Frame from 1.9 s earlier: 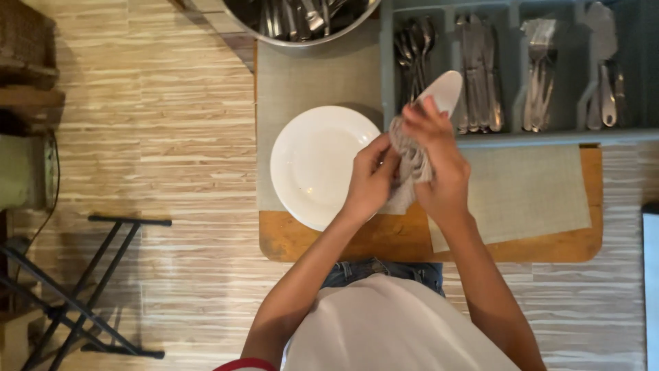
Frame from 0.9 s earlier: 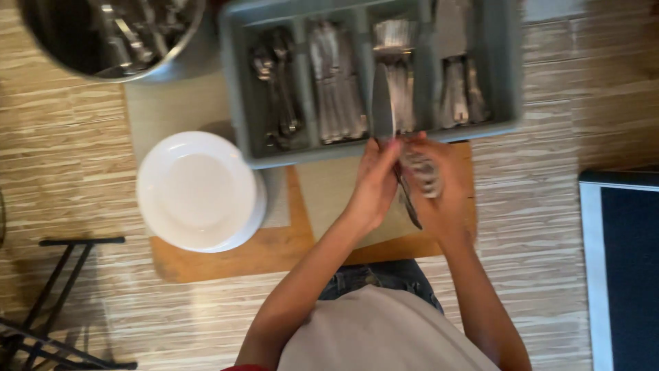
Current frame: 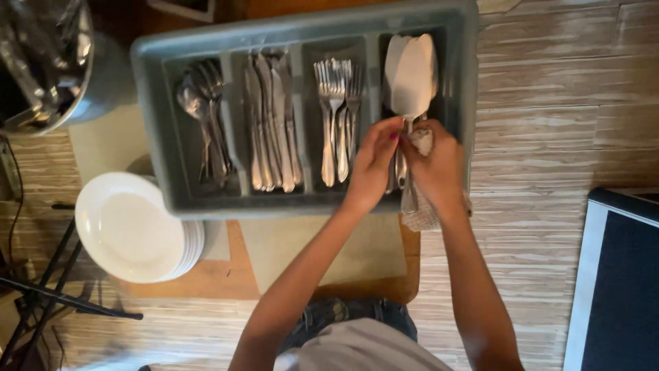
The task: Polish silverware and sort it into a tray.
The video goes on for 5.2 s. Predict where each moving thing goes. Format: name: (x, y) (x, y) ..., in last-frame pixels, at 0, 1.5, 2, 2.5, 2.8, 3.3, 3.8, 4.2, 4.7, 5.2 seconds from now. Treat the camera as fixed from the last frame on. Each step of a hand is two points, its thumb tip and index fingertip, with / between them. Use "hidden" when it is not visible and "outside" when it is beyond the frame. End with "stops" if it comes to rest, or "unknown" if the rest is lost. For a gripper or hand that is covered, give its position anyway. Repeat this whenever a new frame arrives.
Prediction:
beige waffle cloth: (420, 175) (265, 293) (146, 264) (108, 211) (100, 193) (83, 165) (93, 147) (76, 141) (82, 137) (113, 114)
silver cake server: (411, 108) (380, 127) stops
serrated metal tongs: hidden hidden hidden (31, 87) (31, 87) (13, 64) (14, 60) (14, 61) (16, 50) (16, 50)
left hand: (394, 139)/(399, 122) (245, 243)/(248, 233) (150, 223)/(147, 215) (117, 192)/(110, 180) (95, 174)/(87, 163) (55, 138)/(32, 117) (52, 134)/(28, 107) (56, 125)/(42, 99) (57, 126)/(38, 102) (88, 128)/(60, 82)
right hand: (404, 137)/(413, 127) (234, 255)/(238, 249) (114, 228)/(116, 220) (94, 190)/(93, 179) (84, 160)/(83, 149) (75, 134)/(51, 103) (90, 133)/(76, 111) (79, 128)/(61, 95) (77, 109)/(67, 87) (97, 135)/(90, 116)

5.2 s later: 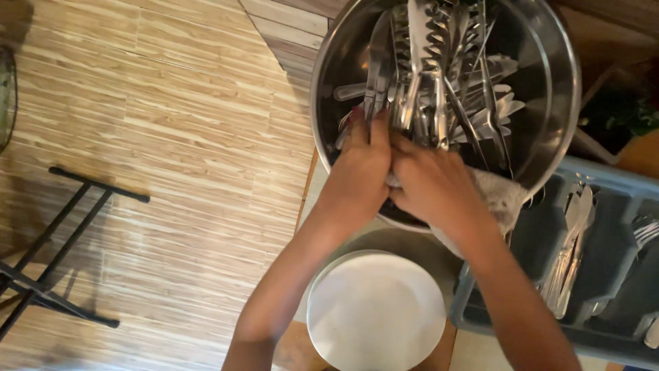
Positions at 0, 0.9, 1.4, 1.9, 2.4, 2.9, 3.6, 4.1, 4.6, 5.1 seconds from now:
beige waffle cloth: (489, 201) (485, 194) (482, 196) (448, 225) (459, 250) (470, 321) outside outside (520, 358) (518, 340)
silver table knife: hidden hidden (381, 76) (396, 101) (428, 132) (440, 197) (509, 320) (521, 368) (515, 314) (529, 308)
silver table knife: hidden hidden (374, 81) (385, 113) (412, 158) (424, 216) (465, 330) (492, 367) (478, 329) (486, 320)
silver table knife: hidden hidden (370, 86) (377, 118) (401, 164) (419, 221) (452, 332) (476, 368) (461, 350) (468, 335)
left hand: (376, 172)/(382, 108) (386, 149)/(381, 97) (385, 149)/(384, 102) (391, 158)/(376, 117) (425, 174)/(432, 164) (435, 233)/(442, 230) (472, 343)/(478, 337) outside (483, 333)/(484, 337) (491, 331)/(488, 332)
right hand: (392, 188)/(391, 160) (395, 155)/(400, 125) (387, 154)/(397, 144) (395, 163)/(396, 137) (412, 228)/(411, 188) (429, 292)/(435, 258) outside outside (515, 351)/(534, 352) (516, 325)/(526, 307)

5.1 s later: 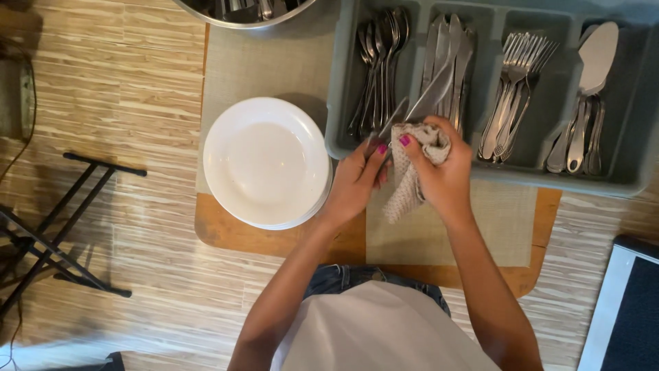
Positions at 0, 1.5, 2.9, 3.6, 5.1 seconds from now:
beige waffle cloth: (415, 160) (434, 150) (406, 177) (460, 175) (444, 152)
silver table knife: (410, 118) (420, 128) (386, 115) (458, 89) hidden
silver table knife: (377, 142) (391, 143) (365, 114) (406, 100) (413, 111)
silver table knife: (366, 163) (378, 166) (368, 140) (398, 128) (387, 142)
left hand: (381, 149)/(387, 160) (398, 154)/(407, 135) (379, 119)/(387, 115) (415, 96)/(416, 102) (410, 114)/(417, 135)
right hand: (406, 140)/(414, 124) (433, 125)/(440, 105) (392, 169)/(395, 148) (442, 128)/(460, 98) (427, 114)/(429, 112)

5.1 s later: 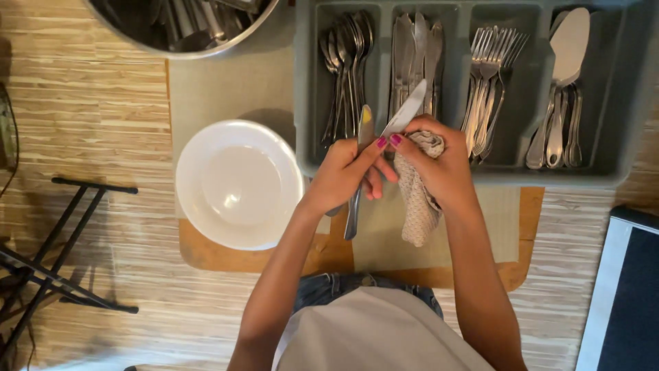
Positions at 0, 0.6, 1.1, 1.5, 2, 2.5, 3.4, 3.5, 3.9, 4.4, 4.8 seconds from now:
beige waffle cloth: (418, 180) (422, 191) (386, 165) (396, 151) (404, 193) (436, 151) (402, 187) (406, 192) (402, 221) (418, 214) (449, 195)
silver table knife: (383, 139) (360, 158) (373, 159) (376, 154) (390, 160) (391, 158) (386, 139) (387, 134) (373, 140) (394, 138) (426, 91)
silver table knife: (359, 173) (341, 200) (342, 185) (348, 185) (353, 191) (360, 191) (369, 188) (374, 192) (367, 204) (383, 190) (398, 143)
left hand: (379, 144)/(391, 162) (354, 167)/(376, 166) (360, 164)/(377, 146) (369, 158)/(381, 163) (379, 161)/(384, 190) (382, 165)/(392, 182) (377, 154)/(392, 154) (376, 155)/(394, 151) (366, 159)/(396, 156) (386, 145)/(414, 140) (403, 95)/(420, 117)
right hand: (397, 142)/(400, 140) (419, 171)/(433, 141) (380, 141)/(378, 131) (387, 131)/(387, 125) (415, 155)/(423, 101) (447, 111)/(464, 93) (398, 165)/(396, 158) (386, 176)/(383, 169) (385, 205)/(387, 197) (395, 178)/(402, 166) (434, 124)/(451, 101)

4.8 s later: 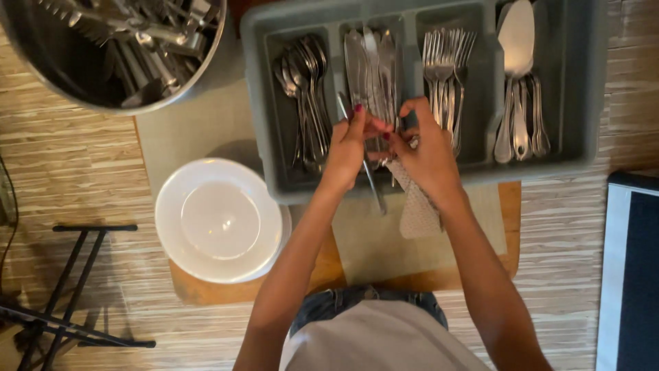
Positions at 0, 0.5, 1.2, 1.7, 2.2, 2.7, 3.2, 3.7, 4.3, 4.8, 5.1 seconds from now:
beige waffle cloth: (415, 201) (432, 187) (412, 184) (377, 246) (376, 208) (358, 200) (356, 197) (402, 166) (407, 175) (356, 200) (381, 162)
silver table knife: (379, 103) (393, 86) hidden hidden hidden hidden hidden hidden hidden hidden hidden
silver table knife: (362, 155) (377, 135) (364, 156) (331, 208) (336, 208) (344, 190) (338, 182) (349, 199) (348, 186) (340, 175) (344, 194)
left hand: (359, 109)/(380, 126) (382, 81)/(382, 105) (377, 106)/(378, 143) (338, 207)/(346, 218) (331, 218)/(348, 194) (335, 214)/(346, 199) (333, 197)/(343, 185) (347, 205)/(356, 188) (359, 193)/(357, 175) (338, 186)/(349, 179) (345, 195)/(358, 191)
right hand: (391, 134)/(402, 110) (387, 120)/(398, 77) (393, 120)/(391, 101) (356, 176)/(354, 173) (382, 209)/(391, 185) (358, 206)/(337, 204) (367, 192)/(352, 184) (413, 166)/(405, 146) (422, 161)/(429, 141) (352, 202)/(341, 187) (377, 158)/(376, 143)

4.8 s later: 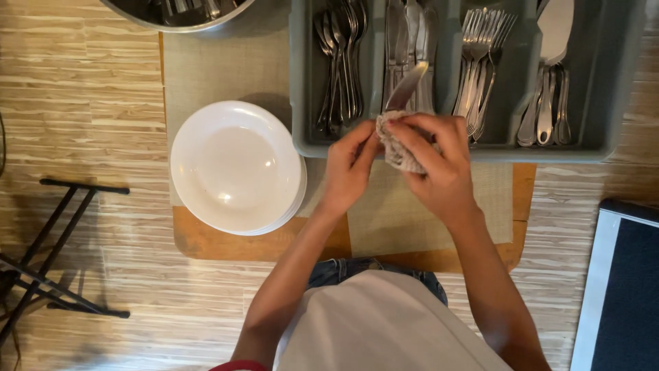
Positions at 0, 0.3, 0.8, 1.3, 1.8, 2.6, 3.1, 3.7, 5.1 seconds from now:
beige waffle cloth: (402, 141) (432, 104) (404, 151) (396, 146) (414, 149) (414, 135) (415, 119) (364, 154) (232, 107)
silver table knife: (385, 118) (390, 135) (353, 108) (354, 94) (391, 68) (412, 45) (417, 41) hidden hidden
left hand: (379, 134)/(390, 129) (386, 141)/(399, 139) (345, 107)/(366, 97) (349, 97)/(369, 97) (389, 70)/(409, 61) (412, 92)/(407, 71) (410, 99)/(407, 72) (350, 145)/(336, 124) (245, 109)/(250, 92)
right hand: (394, 147)/(392, 122) (425, 105)/(434, 78) (386, 169)/(371, 150) (394, 155)/(387, 127) (395, 132)/(401, 112) (404, 92)/(410, 84) (408, 100)/(416, 76) (362, 173)/(370, 116) (222, 106)/(197, 39)

